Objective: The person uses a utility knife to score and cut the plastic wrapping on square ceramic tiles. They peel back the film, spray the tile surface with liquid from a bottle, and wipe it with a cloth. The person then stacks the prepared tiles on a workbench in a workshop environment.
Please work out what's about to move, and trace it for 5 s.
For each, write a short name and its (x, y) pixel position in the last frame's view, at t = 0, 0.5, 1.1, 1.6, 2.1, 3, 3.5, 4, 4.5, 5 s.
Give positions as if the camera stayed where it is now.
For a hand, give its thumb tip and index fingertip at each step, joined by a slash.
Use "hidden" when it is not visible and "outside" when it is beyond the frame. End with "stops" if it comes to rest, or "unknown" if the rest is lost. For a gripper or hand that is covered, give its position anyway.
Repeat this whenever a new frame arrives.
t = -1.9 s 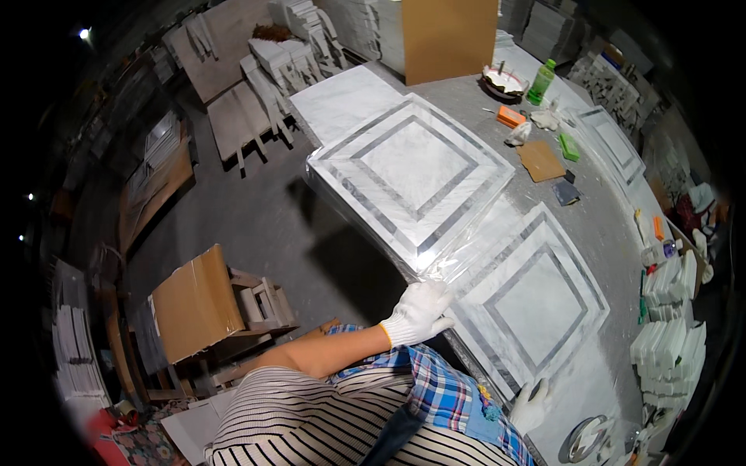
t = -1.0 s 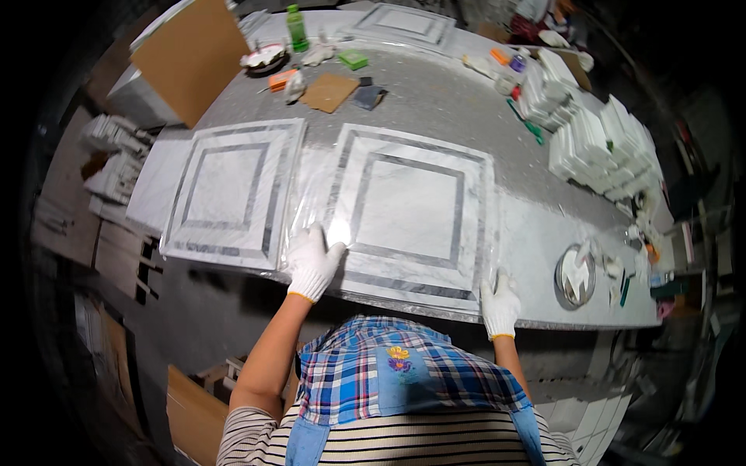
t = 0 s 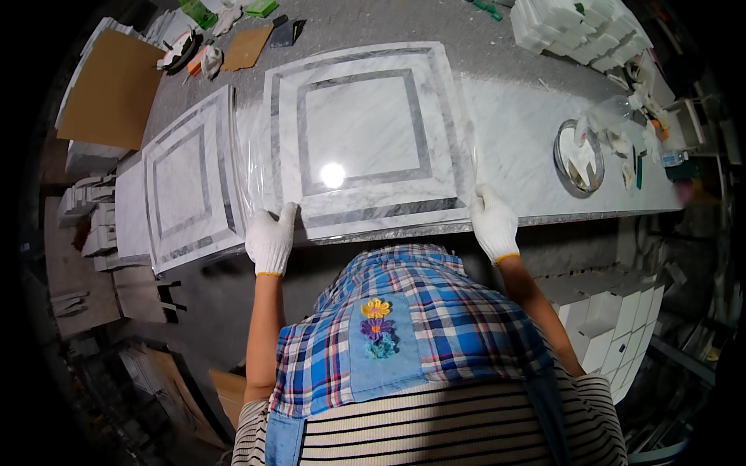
square marble tile with gray borders: (183, 183) (183, 183) (183, 183) (183, 183) (183, 183) (183, 183) (185, 189) (185, 187) (209, 177) (183, 186)
square marble tile with gray borders: (361, 132) (362, 137) (362, 135) (364, 133) (368, 129) (381, 143) (366, 116) stops
left hand: (293, 206)/(269, 223) (311, 242)/(273, 223) (322, 249)/(303, 201) (323, 230)/(290, 196) (295, 169)/(277, 189) (308, 217)/(293, 222) (215, 203)/(189, 202) (170, 232)/(152, 234) (162, 274)/(172, 275) (157, 271)/(170, 269)
right hand: (476, 198)/(478, 191) (476, 216)/(480, 197) (473, 225)/(481, 205) (476, 216)/(478, 203) (482, 216)/(483, 205) (455, 197)/(455, 181) (279, 222)/(272, 198) (215, 244)/(200, 219) (225, 169)/(222, 138) (170, 251)/(159, 229)

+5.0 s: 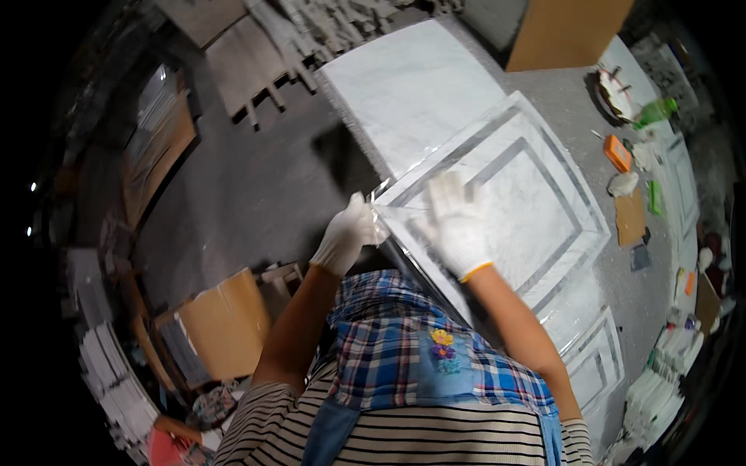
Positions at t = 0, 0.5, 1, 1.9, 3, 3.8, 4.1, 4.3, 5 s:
square marble tile with gray borders: (508, 216) (504, 210) (499, 220) (511, 216) (502, 221) (503, 222) (496, 225) (493, 227) (490, 225)
left hand: (366, 200)/(381, 219) (369, 189)/(391, 225) (382, 202)/(392, 225) (380, 203)/(375, 234) (367, 204)/(356, 224) (364, 190)/(365, 213) (367, 164)/(364, 189) (367, 151)/(367, 174) (402, 249)/(407, 264)
right hand: (415, 221)/(432, 182) (456, 145)/(479, 118) (523, 144)/(548, 131) (452, 200)/(480, 171) (514, 166)/(543, 158) (581, 213)/(594, 212) (577, 240)/(592, 237) (574, 255)/(589, 252) (573, 286)/(587, 279)

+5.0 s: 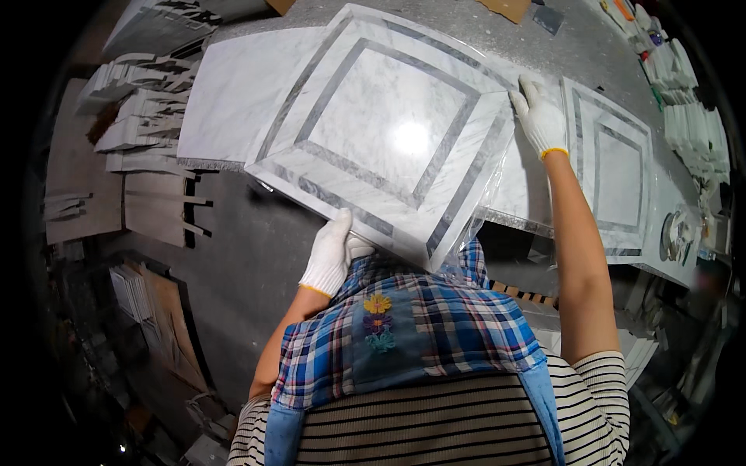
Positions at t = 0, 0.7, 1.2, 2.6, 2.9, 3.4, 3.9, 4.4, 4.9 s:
left hand: (335, 205)/(356, 212) (331, 187)/(341, 199) (357, 213)/(369, 212) (376, 235)/(380, 233) (378, 238)/(382, 238) (379, 240)/(384, 245) (379, 248)/(383, 259) (385, 240)/(387, 263) (383, 240)/(391, 254)
right hand: (514, 93)/(523, 78) (521, 106)/(528, 94) (503, 147)/(516, 120) (461, 183)/(468, 157) (479, 163)/(487, 138) (448, 206)/(455, 174) (466, 192)/(472, 163) (474, 168)/(487, 140) (456, 185)/(466, 156)

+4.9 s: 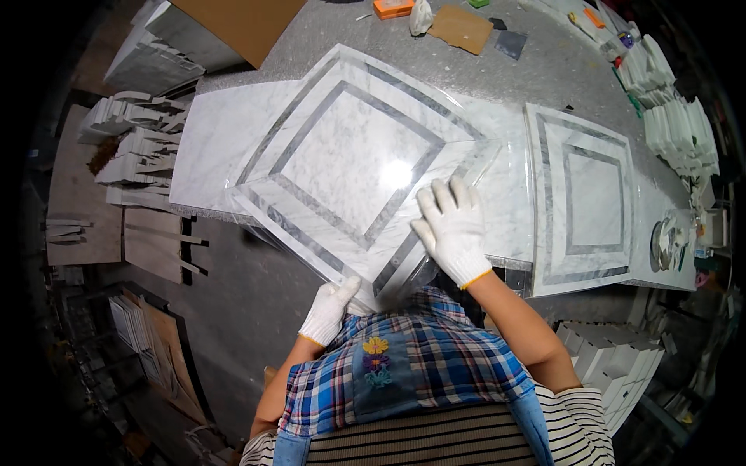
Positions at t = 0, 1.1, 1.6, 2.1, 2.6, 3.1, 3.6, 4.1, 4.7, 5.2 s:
flat metal blade: hidden hidden hidden hidden hidden (485, 220) (451, 233) (458, 192) (450, 191) (446, 193)
left hand: (353, 278)/(364, 292) (435, 238)/(422, 190) (416, 218)/(397, 179) (412, 218)/(394, 180) (450, 210)/(431, 195) (499, 244)/(500, 231) (416, 213)/(423, 220) (447, 223)/(434, 184) (429, 219)/(412, 181) (428, 219)/(412, 180)
right hand: (416, 223)/(424, 194) (545, 252)/(546, 242) (665, 254)/(668, 251) (660, 258)/(660, 257) (677, 236)/(677, 232) (502, 240)/(494, 239) (469, 245)/(464, 247) (467, 207)/(470, 205) (452, 207)/(458, 179) (442, 210)/(453, 183)

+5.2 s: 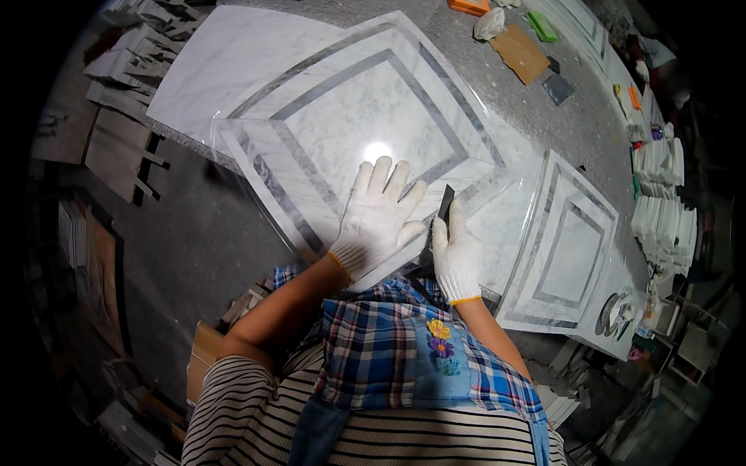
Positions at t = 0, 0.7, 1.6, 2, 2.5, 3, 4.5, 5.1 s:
flat metal blade: (445, 205) (442, 205) (465, 187) (430, 185) (418, 185) (419, 186) stops
left hand: (422, 227)/(421, 182) (421, 226)/(421, 184) (420, 226)/(420, 183) (416, 197)/(416, 181) (408, 201)/(407, 194) stops
right hand: (436, 221)/(454, 198) (433, 224)/(452, 199) (469, 211)/(473, 190) (453, 182)/(444, 176) (442, 176)/(437, 170) (442, 177)/(438, 171) (441, 187)/(438, 183) (442, 184)/(440, 180)

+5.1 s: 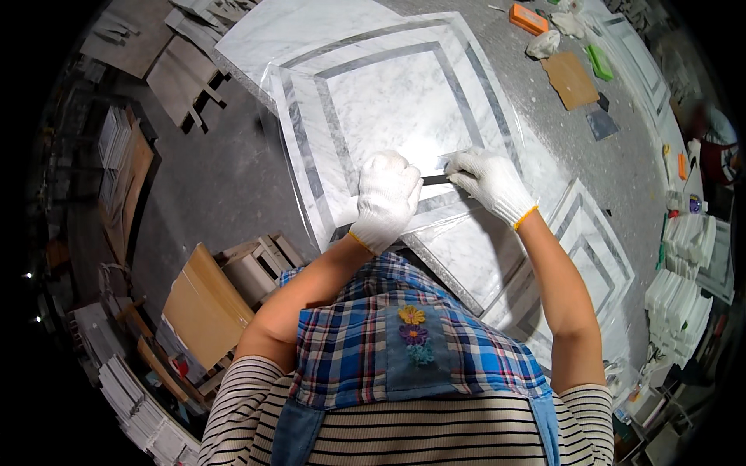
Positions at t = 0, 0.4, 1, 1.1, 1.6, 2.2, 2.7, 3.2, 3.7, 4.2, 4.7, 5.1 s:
flat metal blade: (435, 179) (433, 173) (437, 174) (436, 175) (468, 178) (506, 232) (610, 371) (589, 394) (589, 393) (589, 393) hidden hidden
small white cloth: hidden hidden hidden hidden hidden hidden (612, 385) (612, 385) (612, 385) (612, 385) (616, 383) (602, 412)
left hand: (418, 182)/(416, 176) (417, 177)/(412, 174) (421, 178)/(414, 175) (421, 178)/(413, 175) (423, 163)/(422, 147) (496, 254)/(481, 258) (500, 225)/(476, 237) (488, 273)/(480, 273) (465, 283)/(458, 274) (566, 348)/(571, 341) (622, 390)/(652, 363) (626, 386)/(644, 364)
right hand: (455, 176)/(455, 173) (453, 170)/(452, 166) (457, 172)/(457, 168) (457, 172)/(457, 168) (479, 202)/(473, 197) (485, 267)/(492, 244) (584, 367)/(586, 362) (583, 396)/(581, 394) (582, 397)/(580, 395) (605, 388)/(608, 386) (616, 385)/(620, 381) (612, 422)/(614, 418)

